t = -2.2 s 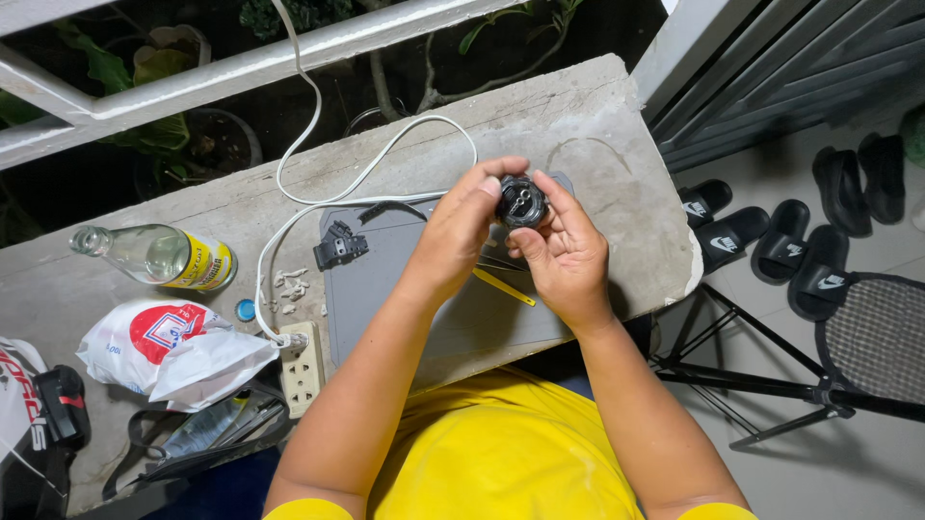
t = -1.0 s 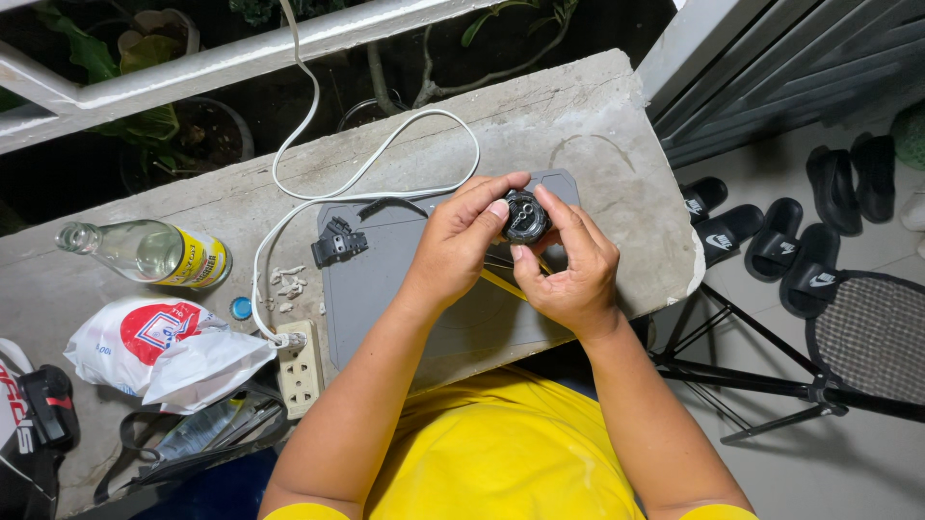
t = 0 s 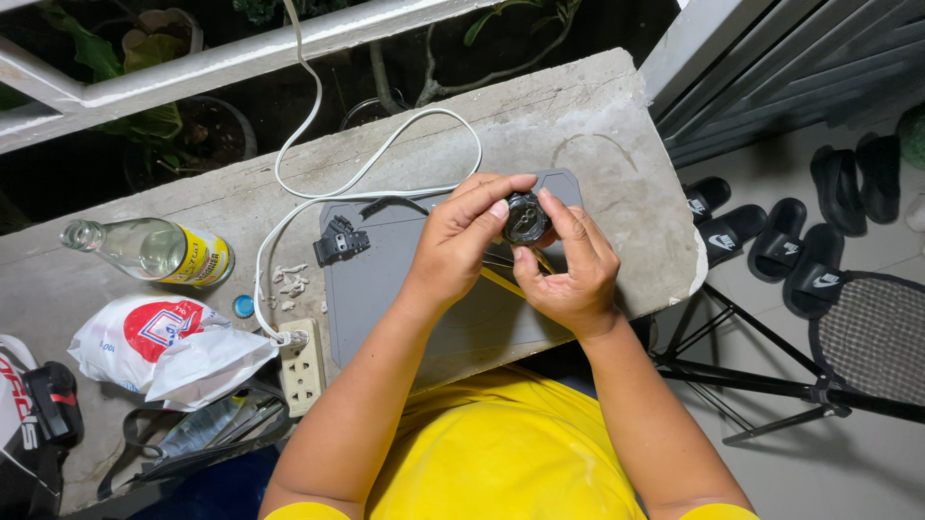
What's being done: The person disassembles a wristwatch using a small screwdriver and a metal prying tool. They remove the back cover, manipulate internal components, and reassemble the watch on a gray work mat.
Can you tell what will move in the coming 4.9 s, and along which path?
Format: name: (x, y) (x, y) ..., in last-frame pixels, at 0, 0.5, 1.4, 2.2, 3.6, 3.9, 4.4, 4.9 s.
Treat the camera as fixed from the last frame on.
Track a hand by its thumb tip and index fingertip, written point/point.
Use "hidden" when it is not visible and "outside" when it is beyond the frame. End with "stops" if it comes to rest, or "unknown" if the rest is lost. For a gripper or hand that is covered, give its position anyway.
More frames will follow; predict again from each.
black wristwatch case: (525, 218) (524, 223) (520, 224) (521, 226) (505, 231) (505, 233) (511, 234) (506, 241)
left hand: (506, 206)/(528, 179) (507, 207)/(529, 182) (505, 208)/(528, 188) (503, 211)/(529, 187) (473, 190)/(518, 194) (455, 190)/(520, 196) (467, 195)/(527, 203) (476, 205)/(519, 213)
right hand: (521, 241)/(543, 194) (521, 244)/(536, 199) (516, 246)/(539, 198) (516, 246)/(539, 201) (498, 265)/(528, 228) (508, 266)/(532, 230) (512, 259)/(532, 221) (528, 257)/(530, 247)

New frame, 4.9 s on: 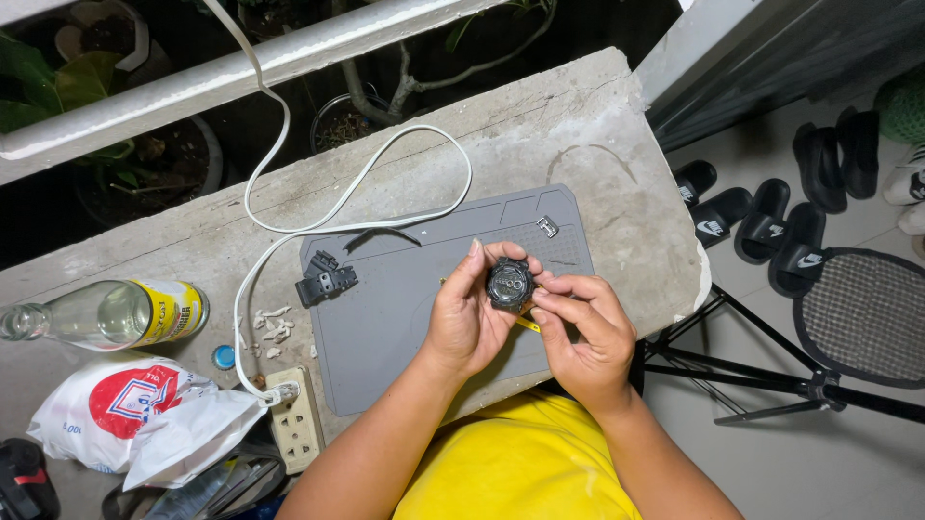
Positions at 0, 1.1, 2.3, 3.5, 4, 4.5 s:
black wristwatch case: (509, 285) (499, 299) (490, 328) (493, 322) (491, 319) (495, 311)
left hand: (473, 244)/(520, 248) (483, 251)/(499, 274) (460, 269)/(514, 295) (477, 260)/(506, 306) (467, 253)/(499, 299) (458, 247)/(506, 289)
right hand: (535, 305)/(537, 296) (510, 320)/(509, 312) (499, 345)/(499, 324) (505, 338)/(497, 330) (502, 338)/(496, 326) (504, 328)/(496, 317)

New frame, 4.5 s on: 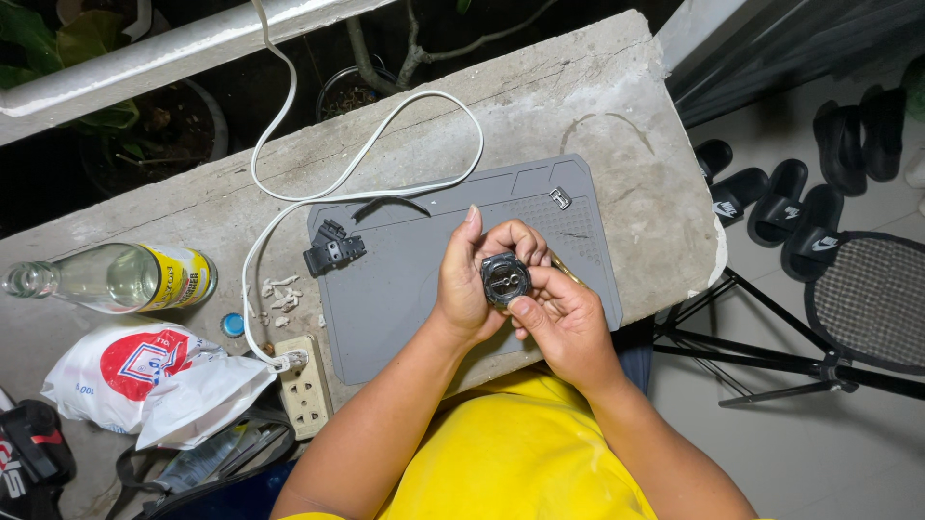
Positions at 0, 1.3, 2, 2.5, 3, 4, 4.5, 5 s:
black wristwatch case: (506, 280) (522, 312) (513, 294) (502, 281) (504, 259) (576, 238) (563, 235) (555, 227)
left hand: (469, 214)/(518, 258) (528, 223)/(518, 271) (498, 217)/(512, 268) (481, 205)/(524, 260) (462, 195)/(509, 233) (534, 223)/(584, 188) (525, 218)/(568, 190) (508, 213)/(541, 185)
right hand: (515, 298)/(507, 287) (486, 368)/(473, 299) (631, 259)/(500, 275) (665, 247)/(558, 246) (520, 291)/(550, 240) (596, 269)/(609, 264) (572, 269)/(583, 253) (565, 263)/(593, 218)

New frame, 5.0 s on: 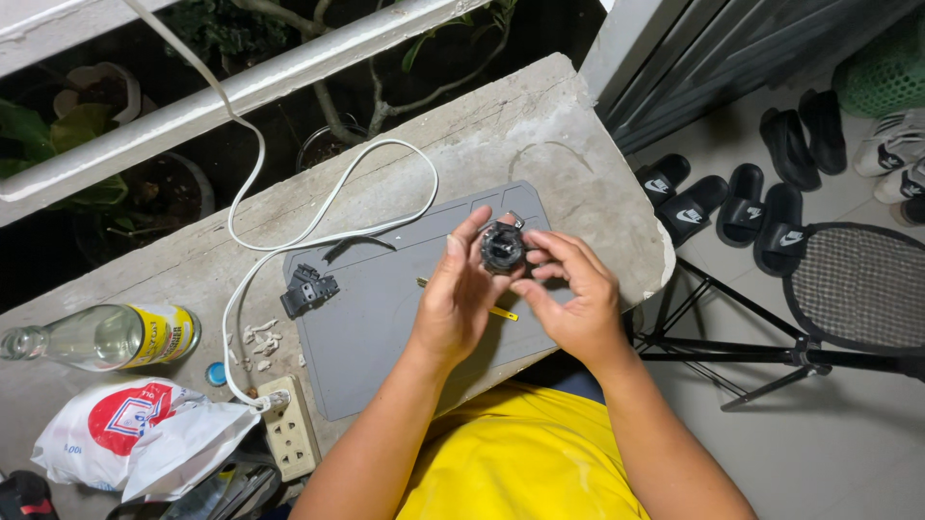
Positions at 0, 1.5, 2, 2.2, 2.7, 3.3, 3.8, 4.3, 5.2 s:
black wristwatch case: (502, 247) (501, 248) (485, 252) (489, 251) (489, 254) (477, 244) (474, 254) (478, 257) (494, 267)
left hand: (452, 238)/(488, 212) (472, 297)/(463, 303) (469, 282)/(467, 277) (472, 274)/(482, 241) (492, 282)/(471, 200) (452, 245)/(478, 208) (474, 248)/(479, 223) (481, 253)/(479, 229) (493, 267)/(501, 242)
right hand: (513, 278)/(531, 235) (498, 267)/(497, 230) (545, 245)/(542, 242) (540, 257)/(541, 256) (524, 250)/(536, 256) (517, 239)/(517, 214) (523, 240)/(517, 229) (517, 241)/(512, 239) (514, 248)/(517, 258)

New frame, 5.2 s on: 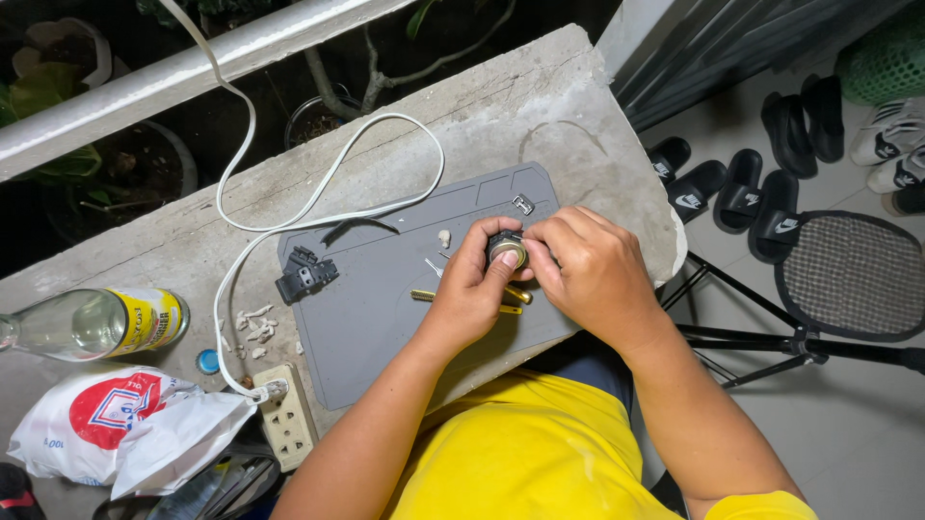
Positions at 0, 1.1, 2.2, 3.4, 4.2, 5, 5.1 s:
left hand: (506, 253)/(515, 226) (507, 255)/(520, 236) (514, 260)/(520, 237) (520, 268)/(530, 245) (518, 265)/(531, 247) (512, 260)/(527, 246) (499, 248)/(512, 237)
right hand: (533, 235)/(536, 245) (527, 238)/(530, 248) (530, 242)/(544, 253) (543, 255)/(555, 262) (538, 256)/(553, 262) (547, 238)/(536, 247) (546, 241)/(535, 250)

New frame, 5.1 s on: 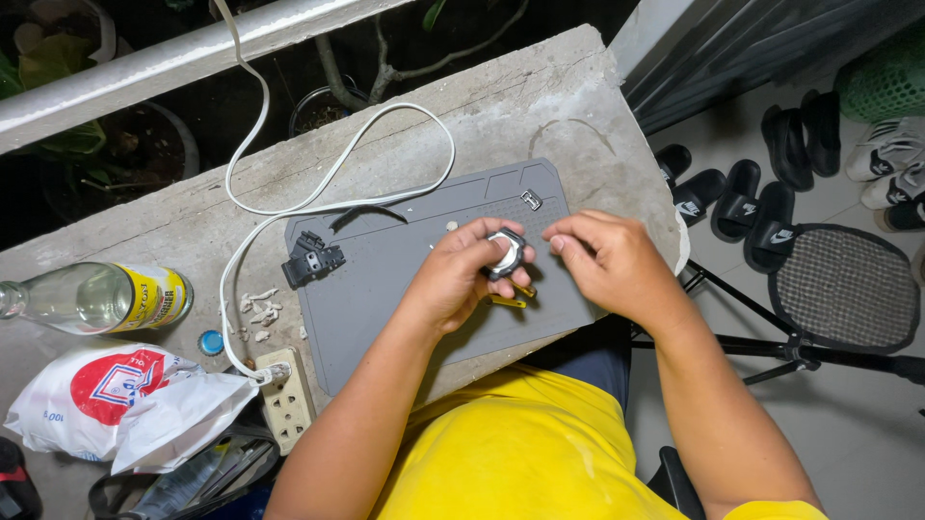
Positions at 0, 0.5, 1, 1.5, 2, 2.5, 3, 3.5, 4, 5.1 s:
black wristwatch case: (503, 253) (443, 272) (428, 276) (476, 314) (500, 285) (512, 295) (516, 305) (525, 308) stops
metal tweezers: hidden hidden (471, 253) (607, 252) (592, 261) (624, 251) (593, 272) (594, 282) stops
left hand: (510, 241)/(523, 231) (443, 241)/(449, 243) (429, 248)/(438, 248) (492, 288)/(503, 290) (495, 258)/(506, 257) (539, 298)/(536, 273) (547, 310)/(535, 295) (549, 312)/(543, 297) stops
right hand: (557, 235)/(546, 244) (472, 291)/(470, 282) (485, 274)/(466, 235) (591, 263)/(571, 248) (568, 269)/(555, 261) (638, 244)/(604, 229) (570, 285)/(579, 263) (569, 294)/(575, 275) (582, 297)/(586, 280) (573, 298)/(579, 282)

